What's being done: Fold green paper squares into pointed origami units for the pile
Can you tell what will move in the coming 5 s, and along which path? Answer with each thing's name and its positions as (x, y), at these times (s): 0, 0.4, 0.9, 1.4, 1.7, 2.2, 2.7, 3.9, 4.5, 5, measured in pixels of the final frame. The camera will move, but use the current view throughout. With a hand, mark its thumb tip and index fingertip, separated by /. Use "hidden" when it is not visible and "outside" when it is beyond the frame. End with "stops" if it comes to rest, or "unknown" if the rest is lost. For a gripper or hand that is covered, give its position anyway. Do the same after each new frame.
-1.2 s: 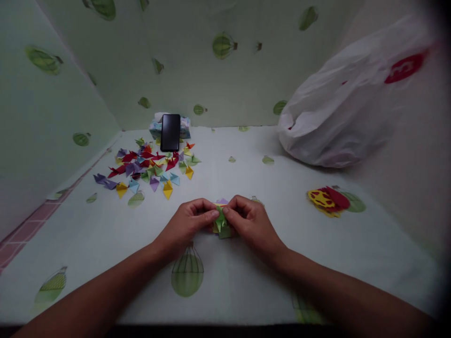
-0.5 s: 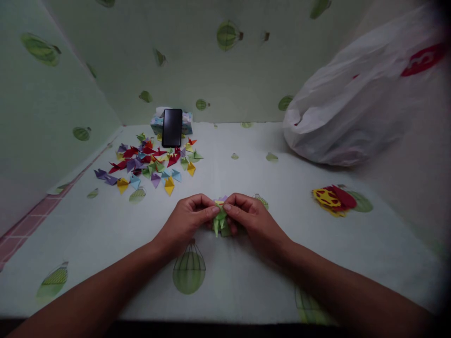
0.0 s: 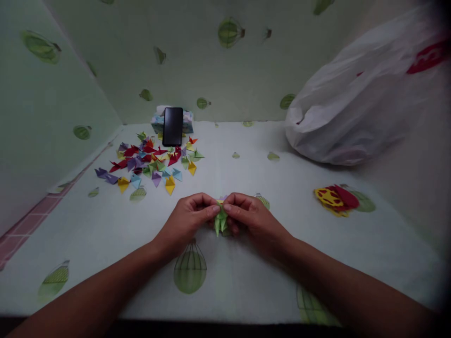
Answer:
green folded origami paper: (221, 220) (222, 222) (223, 224) (223, 220) (223, 221) (222, 220) (222, 223) (221, 230) (225, 200) (222, 201)
left hand: (223, 206)/(218, 211) (223, 208)/(220, 211) (225, 208)/(221, 215) (225, 209)/(221, 210) (226, 211)/(222, 211) (225, 212)/(221, 215) (226, 213)/(219, 218) (228, 220)/(223, 222) (226, 209)/(221, 197) (219, 201)/(213, 193)
right hand: (222, 205)/(225, 214) (220, 208)/(227, 214) (220, 210)/(228, 218) (222, 207)/(227, 216) (223, 207)/(227, 215) (221, 206)/(227, 215) (221, 207)/(226, 212) (220, 212)/(229, 219) (234, 194)/(240, 202) (229, 199)/(236, 207)

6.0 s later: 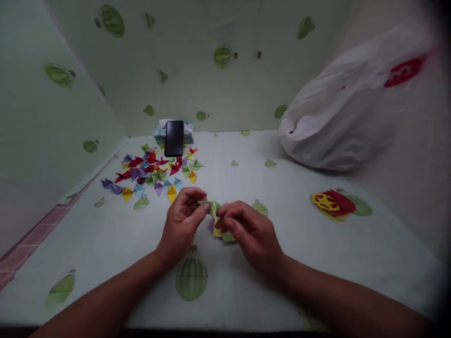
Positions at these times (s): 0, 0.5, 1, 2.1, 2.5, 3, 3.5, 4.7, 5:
green folded origami paper: (214, 208) (218, 214) (219, 216) (221, 211) (220, 213) (221, 212) (221, 212) (222, 218) (221, 216)
left hand: (209, 204)/(204, 197) (217, 209)/(213, 204) (219, 213)/(216, 210) (221, 210)/(219, 208) (220, 208)/(216, 215) (221, 209)/(218, 214) (219, 209)/(218, 215) (224, 214)/(217, 221) (223, 214)/(219, 219)

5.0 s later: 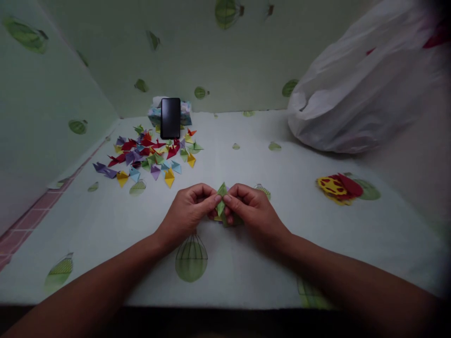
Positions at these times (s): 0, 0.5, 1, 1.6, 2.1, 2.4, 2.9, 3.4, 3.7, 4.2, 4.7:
green folded origami paper: (222, 200) (224, 211) (224, 205) (222, 196) (224, 196) (222, 195) (220, 192) (221, 198) (218, 204) stops
left hand: (224, 198)/(220, 203) (228, 203)/(222, 211) (229, 206)/(221, 212) (224, 196)/(217, 206) (223, 196)/(219, 205) (221, 193)/(218, 199) (224, 195)/(219, 198) (221, 196)/(216, 205) (221, 194)/(218, 205) (222, 194)/(218, 206) (224, 198)/(219, 206)
right hand: (221, 196)/(230, 206) (222, 197)/(230, 204) (224, 192)/(231, 204) (227, 188)/(231, 200) (226, 189)/(230, 200) (221, 194)/(228, 204) (223, 191)/(228, 201) (223, 191)/(228, 204) (217, 201)/(225, 212) (221, 195)/(225, 208) (222, 196)/(230, 212)

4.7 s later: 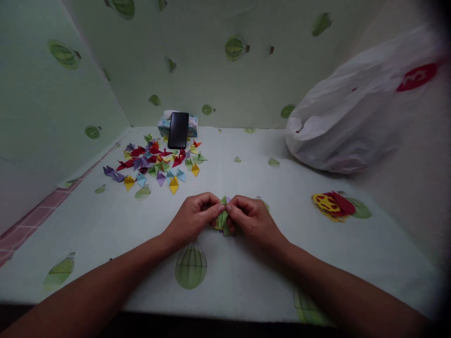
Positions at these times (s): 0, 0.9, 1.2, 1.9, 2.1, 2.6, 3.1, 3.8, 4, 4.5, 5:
green folded origami paper: (223, 214) (224, 222) (227, 207) (222, 206) (225, 197) (216, 210) (219, 209) (223, 218) (223, 225) (224, 211) (222, 201)
left hand: (227, 206)/(221, 215) (231, 216)/(225, 225) (228, 208)/(221, 215) (219, 198)/(215, 205) (220, 192)/(218, 197) (217, 192)/(212, 212) (225, 201)/(216, 213) (225, 218)/(219, 223) (225, 223)/(221, 227) (228, 214)/(223, 216) (220, 199)/(216, 206)
right hand: (225, 205)/(231, 221) (223, 204)/(233, 218) (229, 198)/(234, 212) (224, 202)/(231, 210) (227, 197)/(232, 203) (217, 211)/(227, 218) (221, 205)/(226, 216) (223, 203)/(228, 217) (217, 213)/(228, 222) (222, 205)/(229, 216) (225, 200)/(229, 211)

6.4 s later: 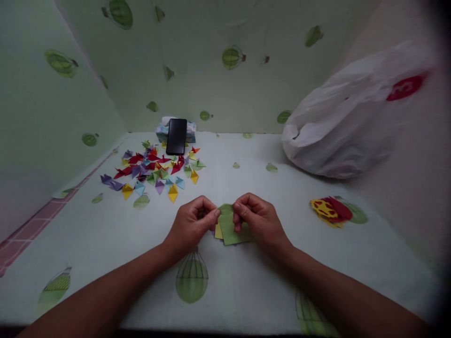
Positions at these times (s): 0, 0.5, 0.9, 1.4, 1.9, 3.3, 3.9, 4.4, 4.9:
left hand: (222, 212)/(215, 217) (222, 219)/(223, 223) (221, 215)/(221, 214) (223, 221)/(222, 215) (225, 221)/(222, 215) (225, 218)/(220, 213) (220, 215)/(218, 212) (222, 210)/(222, 217) (221, 215)/(219, 217)
right hand: (232, 202)/(237, 212) (224, 213)/(229, 218) (225, 214)/(229, 220) (225, 214)/(230, 220) (226, 214)/(230, 220) (226, 219)/(230, 222) (230, 220)/(226, 221) (234, 218)/(228, 224) (227, 215)/(229, 217)

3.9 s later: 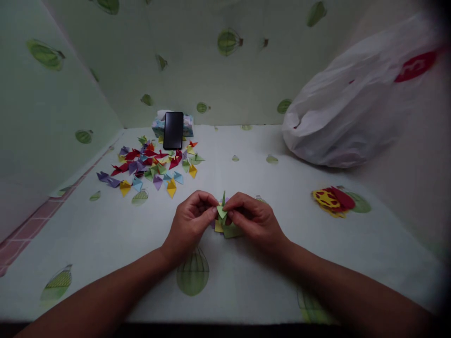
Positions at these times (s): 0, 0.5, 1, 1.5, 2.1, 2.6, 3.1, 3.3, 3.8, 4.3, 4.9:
left hand: (219, 208)/(217, 206) (221, 203)/(221, 210) (220, 208)/(218, 211) (221, 209)/(221, 208) (224, 209)/(218, 207) (224, 209)/(217, 207) (224, 207)/(218, 208) (224, 209)/(218, 208) (217, 207)/(219, 211) (224, 213)/(227, 214) (221, 203)/(219, 207)
right hand: (229, 213)/(225, 214) (233, 211)/(227, 217) (226, 208)/(228, 210) stops

